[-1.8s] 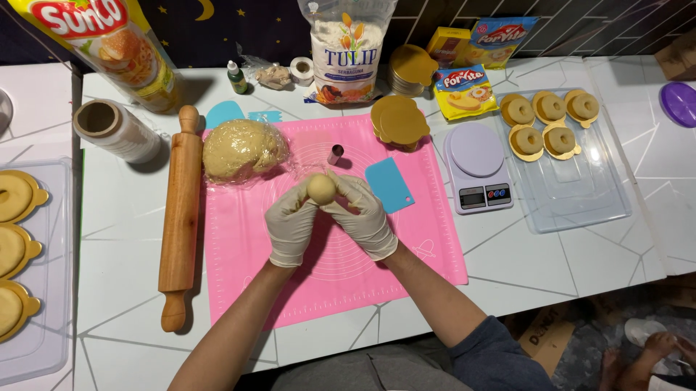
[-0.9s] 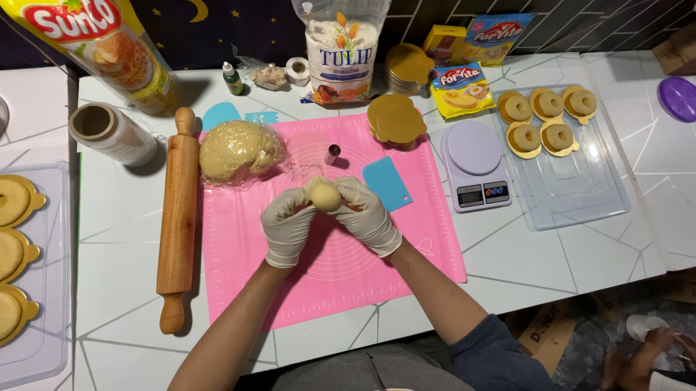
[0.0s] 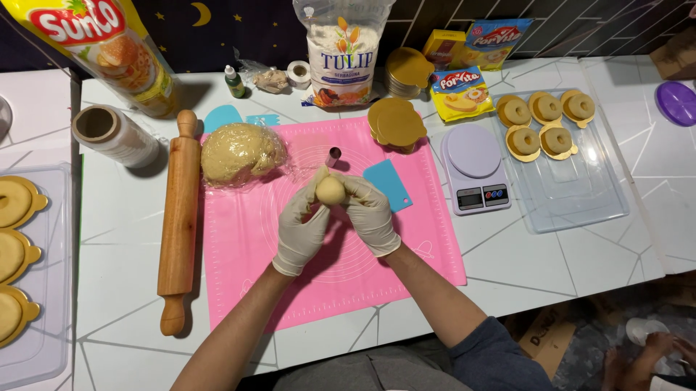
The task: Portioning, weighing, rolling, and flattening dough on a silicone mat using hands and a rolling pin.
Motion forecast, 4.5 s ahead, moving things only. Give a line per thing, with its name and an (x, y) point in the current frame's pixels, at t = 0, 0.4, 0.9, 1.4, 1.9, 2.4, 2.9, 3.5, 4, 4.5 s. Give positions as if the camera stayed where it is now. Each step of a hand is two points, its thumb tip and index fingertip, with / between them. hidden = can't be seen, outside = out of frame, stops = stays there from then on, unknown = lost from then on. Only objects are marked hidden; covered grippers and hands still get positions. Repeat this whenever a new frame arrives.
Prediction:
small dough ball: (331, 192) (328, 203) (320, 203) (313, 213) (320, 219) (313, 224) (302, 222) (305, 227) (282, 188) (289, 183)
small metal tube cutter: (334, 157) (334, 157) (334, 157) (334, 157) (334, 157) (334, 157) (334, 157) (334, 157) (342, 166) (349, 172)
left hand: (335, 198)/(324, 176) (325, 211)/(322, 171) (289, 182)/(312, 169) (295, 188)/(296, 172) (282, 206)/(301, 164) (260, 200)/(276, 159) (249, 192)/(270, 152) (276, 188)/(294, 160) (262, 180)/(275, 163) (313, 190)/(279, 155)
right hand: (326, 196)/(330, 179) (324, 204)/(336, 197) (333, 192)/(314, 165) (320, 203)/(297, 174) (322, 210)/(306, 180) (319, 211)/(302, 180) (318, 228)/(300, 182) (300, 240)/(282, 190) (345, 197)/(328, 189) (355, 183)/(354, 165)

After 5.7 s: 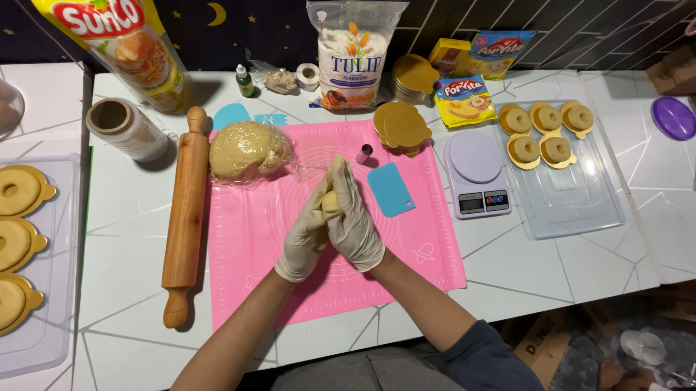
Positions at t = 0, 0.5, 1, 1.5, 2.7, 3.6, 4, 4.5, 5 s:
small dough ball: (331, 203) (321, 206) (304, 212) (301, 213) (315, 204) (304, 201) (325, 193) (325, 196) (314, 188)
left hand: (330, 205)/(328, 169) (257, 188)/(297, 159) (268, 193)/(296, 166) (276, 195)/(284, 153) (306, 197)/(312, 162) (278, 188)/(298, 156) (279, 184)/(301, 155) (342, 202)/(318, 169) (326, 190)/(310, 166)
right hand: (330, 207)/(330, 168) (320, 215)/(314, 173) (317, 244)/(305, 191) (315, 246)/(310, 188) (328, 230)/(317, 186) (311, 243)/(309, 195) (313, 207)/(325, 172) stops

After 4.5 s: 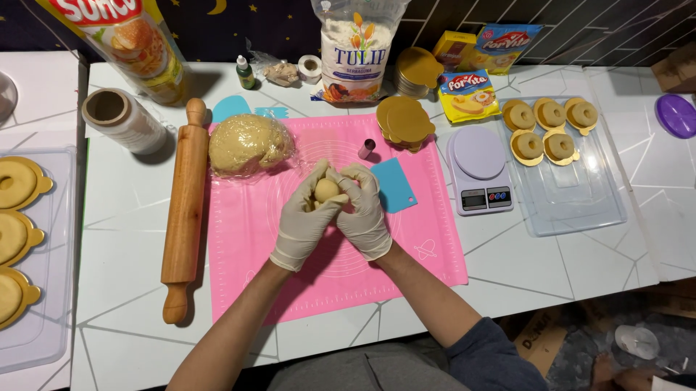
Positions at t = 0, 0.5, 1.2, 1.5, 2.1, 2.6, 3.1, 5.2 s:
small dough ball: (326, 191) (315, 183) (327, 199) (322, 199) (312, 200) (296, 209) hidden (313, 208)
left hand: (344, 197)/(319, 164) (328, 185)/(312, 161) (287, 187)/(300, 155) (286, 183)/(306, 154) (275, 189)/(306, 155) (271, 188)/(296, 154) (274, 183)/(314, 159) (290, 203)/(298, 161)
right hand: (320, 201)/(332, 170) (315, 203)/(332, 166) (326, 224)/(316, 173) (299, 249)/(291, 203) (316, 231)/(309, 190) (301, 253)/(287, 211) (298, 253)/(288, 216) (327, 234)/(314, 192)

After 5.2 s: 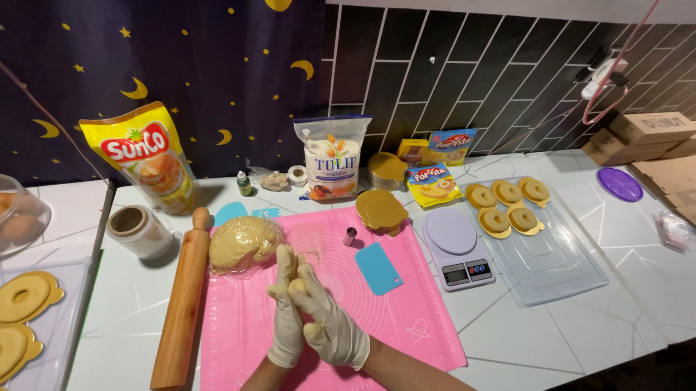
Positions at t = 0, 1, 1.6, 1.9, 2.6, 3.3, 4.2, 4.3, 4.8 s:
small dough ball: (297, 289) (299, 291) (327, 280) (323, 289) stops
left hand: (276, 286)/(284, 249) (262, 277)/(289, 246) (278, 262)/(285, 245) (307, 294)/(309, 288) (318, 291)/(316, 275) (323, 298)/(317, 270) (290, 298)/(301, 268) (291, 298)/(301, 268) (334, 307)/(324, 273)
right hand: (310, 312)/(297, 273) (297, 305)/(298, 278) (316, 301)/(321, 268) (313, 311)/(313, 273) (319, 311)/(320, 273) (323, 295)/(321, 273) (331, 298)/(309, 277) (332, 298)/(309, 277) (364, 265)/(350, 242)

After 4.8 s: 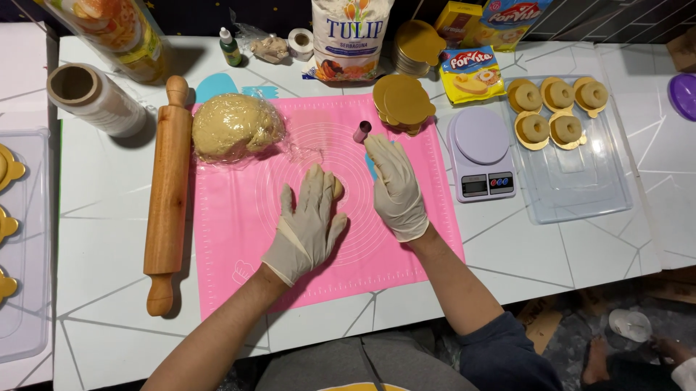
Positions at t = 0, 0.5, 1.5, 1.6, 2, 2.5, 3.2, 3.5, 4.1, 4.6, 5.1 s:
left hand: (342, 214)/(333, 176) (355, 213)/(342, 173) (284, 196)/(299, 165) (285, 198)/(299, 166) (287, 201)/(300, 166) (291, 202)/(301, 166) (341, 219)/(342, 177) (354, 219)/(343, 177) (355, 219)/(349, 179) (297, 182)/(303, 158) (288, 186)/(303, 168)
right hand: (380, 170)/(367, 142) (377, 173)/(357, 149) (331, 201)/(320, 171) (328, 206)/(317, 175) (322, 207)/(311, 178) (317, 213)/(309, 184) (362, 173)/(351, 151) (364, 172)/(351, 152) (364, 172)/(351, 154) (333, 208)/(325, 173) (318, 220)/(317, 181)

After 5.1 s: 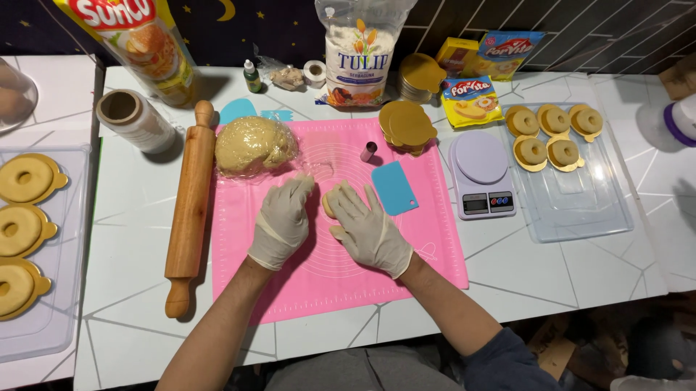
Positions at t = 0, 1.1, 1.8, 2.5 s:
left hand: (299, 200)/(313, 183) (319, 213)/(332, 186) (315, 207)/(325, 181) (296, 202)/(313, 181)
right hand: (326, 231)/(325, 195) (376, 194)/(365, 172) (366, 196)/(351, 172) (329, 220)/(325, 188)

